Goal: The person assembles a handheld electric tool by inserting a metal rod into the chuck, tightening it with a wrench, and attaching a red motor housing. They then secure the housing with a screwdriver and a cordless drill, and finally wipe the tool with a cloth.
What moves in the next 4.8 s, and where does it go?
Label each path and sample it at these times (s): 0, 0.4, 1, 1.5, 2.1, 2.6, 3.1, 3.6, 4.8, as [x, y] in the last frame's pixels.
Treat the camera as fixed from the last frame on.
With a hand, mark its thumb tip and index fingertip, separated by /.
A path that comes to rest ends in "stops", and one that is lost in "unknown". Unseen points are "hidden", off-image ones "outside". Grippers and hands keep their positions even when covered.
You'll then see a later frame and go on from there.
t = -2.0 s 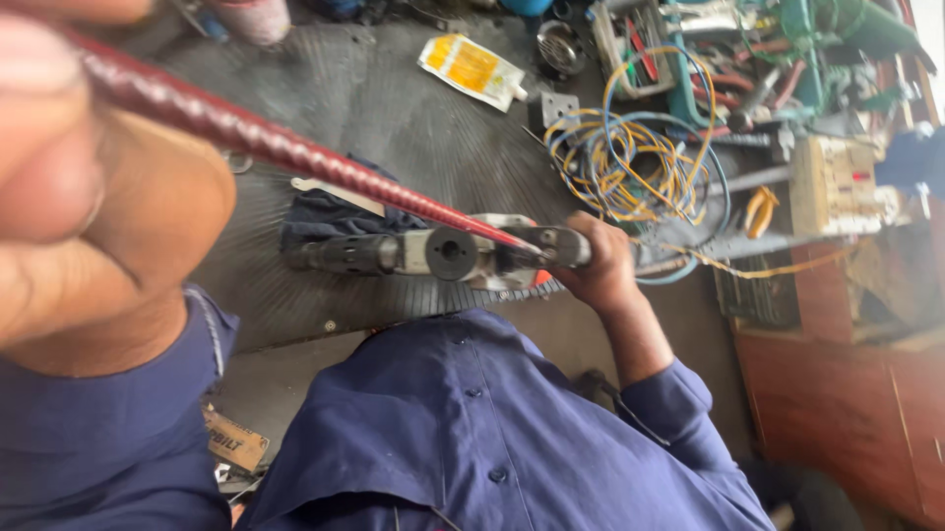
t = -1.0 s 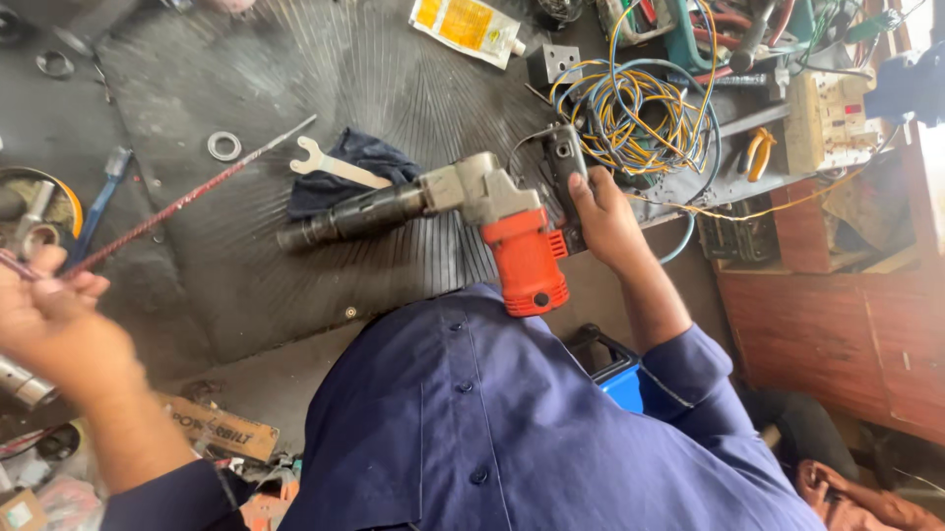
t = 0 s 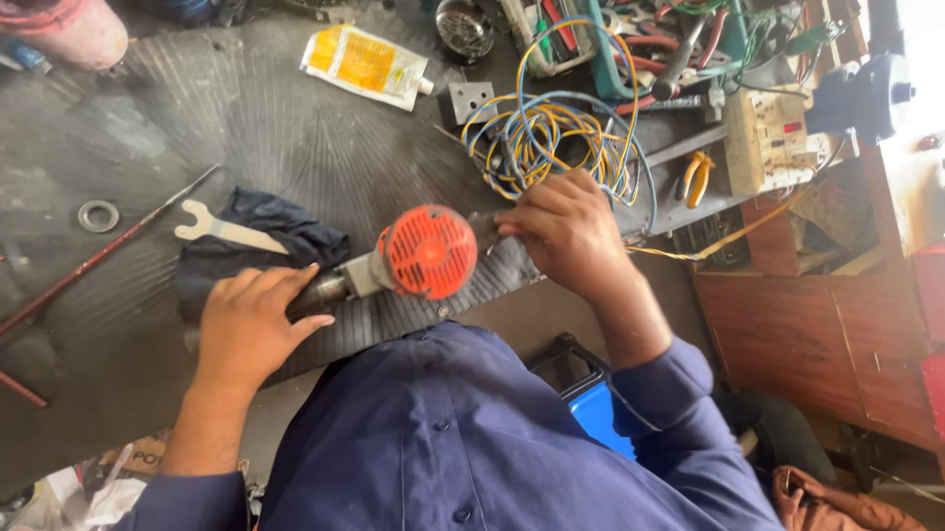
red and grey electric power tool: [396, 265] [402, 262] [410, 251] [410, 251] [410, 251] [410, 251] [410, 251] [420, 293] [398, 269]
round slotted metal motor cover: [465, 27] [477, 20] [454, 21] [332, 293] [343, 338] [436, 273] [441, 269] [470, 304] [460, 306]
left hand: [327, 326]/[311, 271] [366, 279]/[358, 248] [414, 243]/[400, 214] [288, 351]/[323, 254] [378, 408]/[207, 305] [441, 347]/[433, 252] [457, 345]/[451, 246] [480, 339]/[493, 262] [504, 377]/[508, 346]
right hand: [504, 227]/[505, 215] [516, 56]/[517, 9] [509, 68]/outside [483, 372]/[436, 245] [338, 325]/[313, 326] [471, 350]/[483, 367] [476, 343]/[505, 268] [477, 315]/[480, 251] [622, 337]/[513, 261]

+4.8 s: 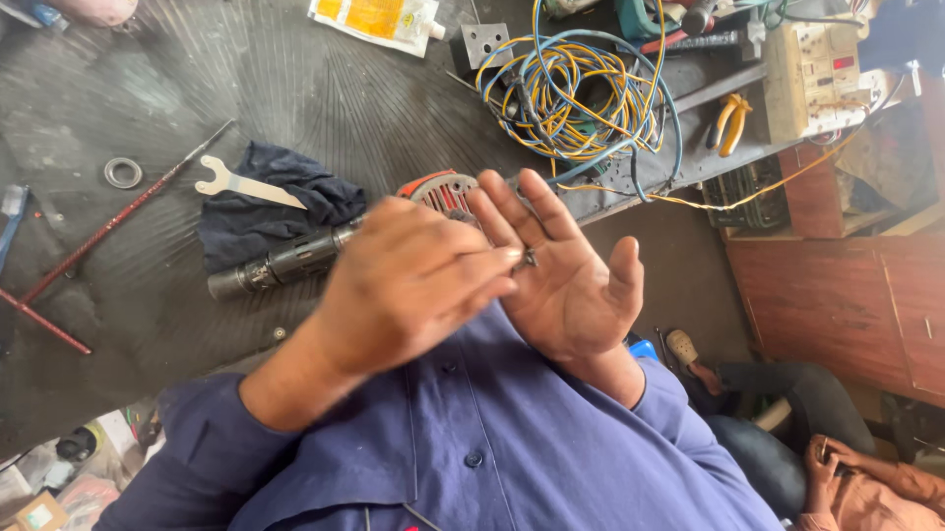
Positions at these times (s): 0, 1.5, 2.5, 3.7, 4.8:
red and grey electric power tool: [347, 239] [347, 239] [347, 239] [347, 239] [395, 218]
round slotted metal motor cover: [447, 202] [447, 202] [469, 168] [431, 181] [435, 192]
small dark screw: [529, 257] [481, 159] [464, 149] [455, 140] hidden
left hand: [508, 287]/[511, 252] [451, 183]/[441, 162] [458, 238]/[461, 221] [370, 182]/[382, 148] [465, 250]/[409, 140]
right hand: [635, 242]/[520, 175] [493, 160]/[498, 138] [480, 148]/[480, 128] [458, 158]/[450, 136] [440, 157]/[457, 143]

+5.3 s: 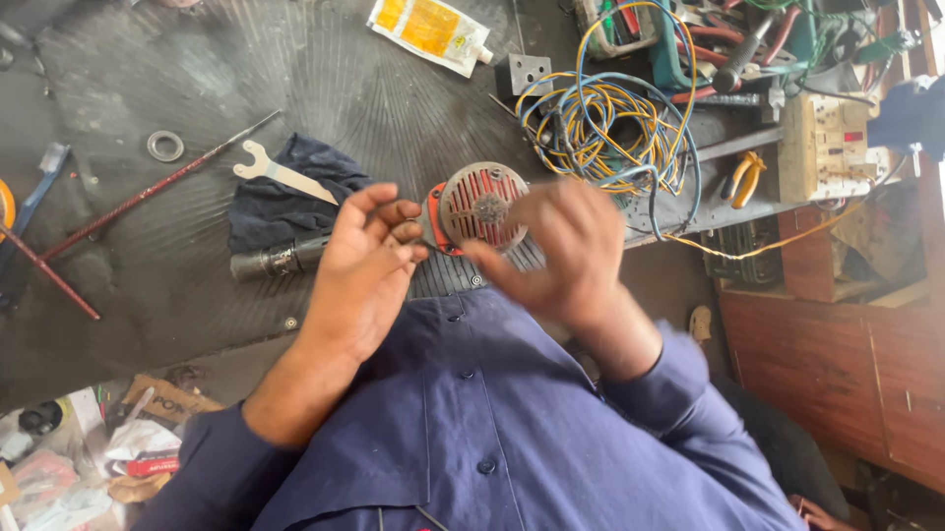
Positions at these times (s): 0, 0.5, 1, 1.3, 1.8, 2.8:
red and grey electric power tool: [434, 218] [434, 218] [434, 218] [434, 218] [434, 218] [346, 244]
left hand: [409, 247]/[391, 185] [445, 279]/[414, 264] [476, 342]/[522, 350] [464, 335]/[519, 339] [452, 326]/[500, 329] [466, 281]/[391, 160]
right hand: [462, 242]/[509, 225] [439, 311]/[454, 285] [461, 339]/[468, 314] [468, 341]/[464, 324] [454, 335]/[451, 323] [455, 267]/[460, 251]

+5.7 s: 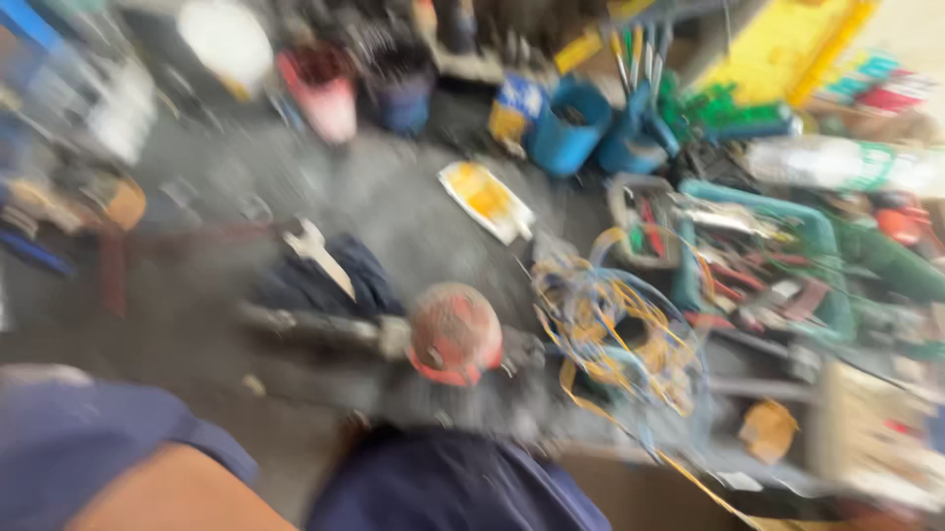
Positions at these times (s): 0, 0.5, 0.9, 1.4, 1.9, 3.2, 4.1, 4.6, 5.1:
round slotted metal motor cover: [453, 324] [453, 324] [453, 324] [453, 324] [435, 320] [425, 324] stops
green-handled screwdriver: hidden hidden hidden hidden hidden hidden outside [501, 113] [545, 56]

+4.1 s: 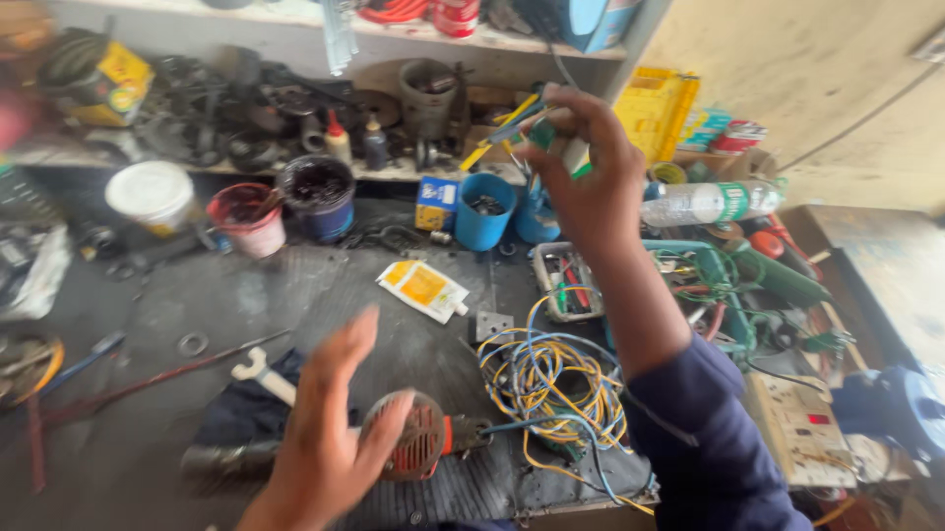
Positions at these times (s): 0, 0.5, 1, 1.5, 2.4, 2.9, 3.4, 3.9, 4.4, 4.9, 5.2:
red and grey electric power tool: [369, 447] [369, 447] [371, 445] [367, 447] [287, 454] [289, 453] [287, 453] [402, 467] [386, 463] [378, 455] [388, 463]
green-handled screwdriver: [543, 140] [442, 318] [465, 337] [427, 346] hidden hidden hidden hidden hidden [413, 428] [413, 427]
left hand: [407, 399]/[368, 332] [503, 360]/[470, 255] [513, 336]/[501, 269] [481, 300]/[453, 285] [461, 328]/[469, 329] [459, 310]/[471, 336] [458, 314]/[477, 328] [498, 317]/[500, 351] [463, 288]/[482, 316] [410, 255]/[451, 272] [455, 283]/[495, 286]
right hand: [515, 155]/[548, 113] [442, 395]/[428, 374] [427, 404]/[419, 396] [420, 410]/[416, 399] [421, 411]/[414, 407] [417, 415]/[410, 411] [418, 410]/[413, 404] [421, 412]/[416, 403] [424, 402]/[415, 401] stops

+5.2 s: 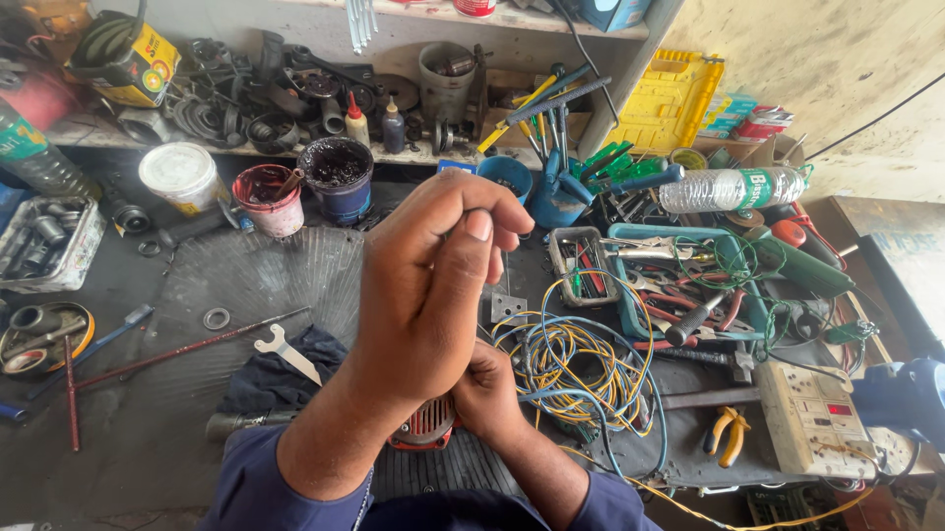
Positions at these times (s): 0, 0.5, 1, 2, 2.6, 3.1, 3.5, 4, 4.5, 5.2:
red and grey electric power tool: [402, 437] [402, 440] [376, 418] [355, 425] [363, 420] [342, 411] [342, 411] [339, 423] [306, 428] [298, 435]
green-handled screwdriver: [434, 356] [435, 353] [436, 349] [666, 100] [622, 179] hidden hidden hidden hidden hidden
small silver screw: [405, 430] [405, 430] [405, 430] hidden hidden hidden [368, 408] hidden hidden hidden
left hand: [479, 210]/[517, 219] [459, 230]/[476, 261] [354, 238]/[342, 280] [427, 429]/[417, 373] [433, 418]/[429, 364] [403, 415]/[371, 417] [317, 419]/[305, 401] [212, 416]/[225, 399] [219, 448]/[240, 436] [327, 451]/[343, 389]
right hand: [440, 362]/[430, 358] [434, 362]/[429, 356] [431, 363]/[425, 362] [655, 104]/[734, 45] [606, 168]/[629, 133] [455, 387]/[461, 351] [352, 419]/[347, 402] [312, 438]/[290, 403] [280, 467]/[275, 446] [327, 447]/[350, 482]

